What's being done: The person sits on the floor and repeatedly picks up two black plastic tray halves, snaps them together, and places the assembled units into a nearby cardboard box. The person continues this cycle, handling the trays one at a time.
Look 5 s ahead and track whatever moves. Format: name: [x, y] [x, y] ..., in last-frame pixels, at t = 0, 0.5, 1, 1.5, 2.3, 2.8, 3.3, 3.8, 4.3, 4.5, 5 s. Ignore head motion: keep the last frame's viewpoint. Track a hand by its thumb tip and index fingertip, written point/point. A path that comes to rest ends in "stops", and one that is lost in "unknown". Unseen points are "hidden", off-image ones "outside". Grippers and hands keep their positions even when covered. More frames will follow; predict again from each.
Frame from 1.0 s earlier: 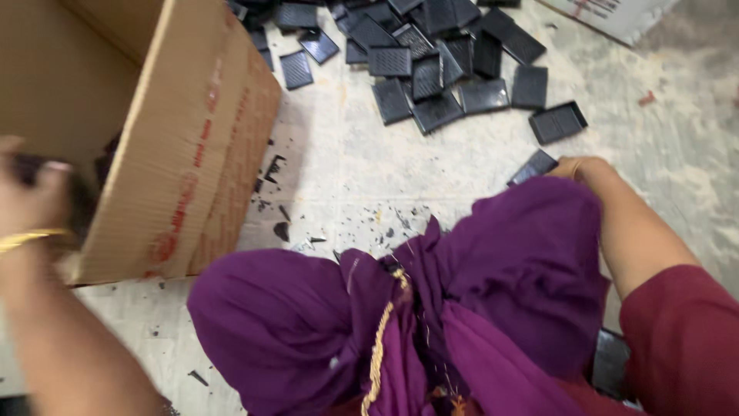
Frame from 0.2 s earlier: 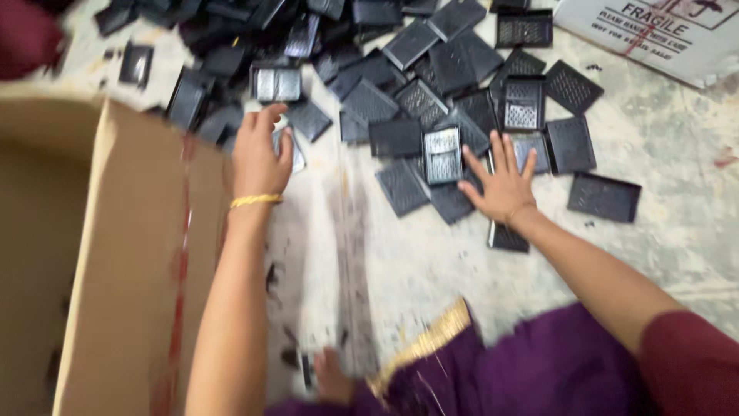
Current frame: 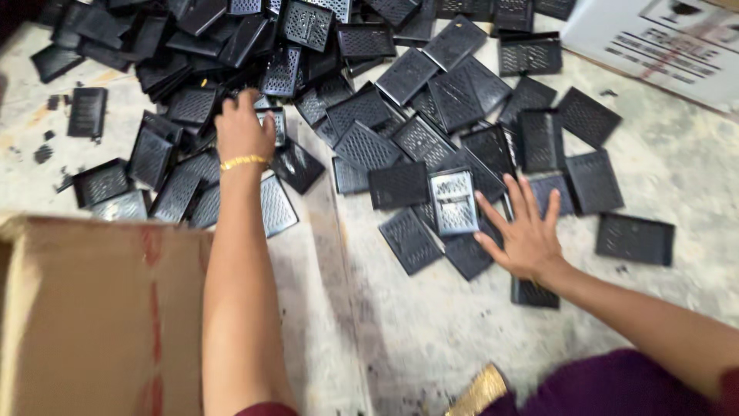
black plastic tray half: [593, 181] [593, 181] [593, 181] [593, 181] [593, 181] [593, 181] [593, 181] [593, 181] [603, 244] stops
black plastic tray half: [528, 102] [528, 102] [528, 102] [528, 102] [528, 102] [528, 102] [528, 102] [528, 102] [551, 121] [549, 124] [513, 156]
black plastic tray half: hidden hidden hidden hidden hidden hidden hidden [623, 110] [623, 110] [626, 108] [602, 122]
black plastic tray half: [454, 201] [454, 201] [454, 201] [454, 201] [454, 201] [488, 250] [475, 254] hidden hidden hidden hidden
black plastic tray half: [398, 185] [398, 185] [398, 185] [398, 185] [398, 185] [429, 240] hidden hidden hidden hidden hidden
black plastic tray half: [268, 125] [268, 125] [293, 175] [320, 288] hidden hidden hidden hidden hidden hidden hidden
black plastic tray half: [297, 166] [297, 166] [334, 257] [495, 345] [495, 345] [495, 345] [495, 345] [495, 345] hidden hidden hidden
black plastic tray half: [365, 150] [365, 150] [365, 150] [365, 150] [365, 150] [401, 250] hidden hidden hidden hidden hidden
black plastic tray half: [455, 98] [455, 98] [455, 98] [455, 98] [455, 98] [455, 98] [455, 98] [495, 180] hidden hidden hidden
black plastic tray half: [405, 76] [405, 76] [405, 76] [405, 76] [405, 76] [405, 76] [408, 71] [440, 141] [456, 187] stops
left hand: [271, 117]/[254, 93] [254, 68]/[222, 51] [328, 235]/[303, 200] [235, 163]/[193, 156] [362, 204]/[354, 183] [370, 253]/[373, 220] [440, 116]/[429, 78] [492, 202]/[491, 161] [472, 354]/[475, 308] [369, 387]/[364, 348] [375, 343]/[375, 318]
right hand: [477, 237]/[479, 194] [485, 254]/[487, 208] [485, 249]/[487, 205] [488, 249]/[495, 211] [480, 236]/[503, 186] [487, 239]/[515, 185] [499, 239]/[531, 183] [539, 216]/[580, 175] [545, 155]/[554, 114] [536, 163]/[550, 89] [548, 164]/[555, 143]

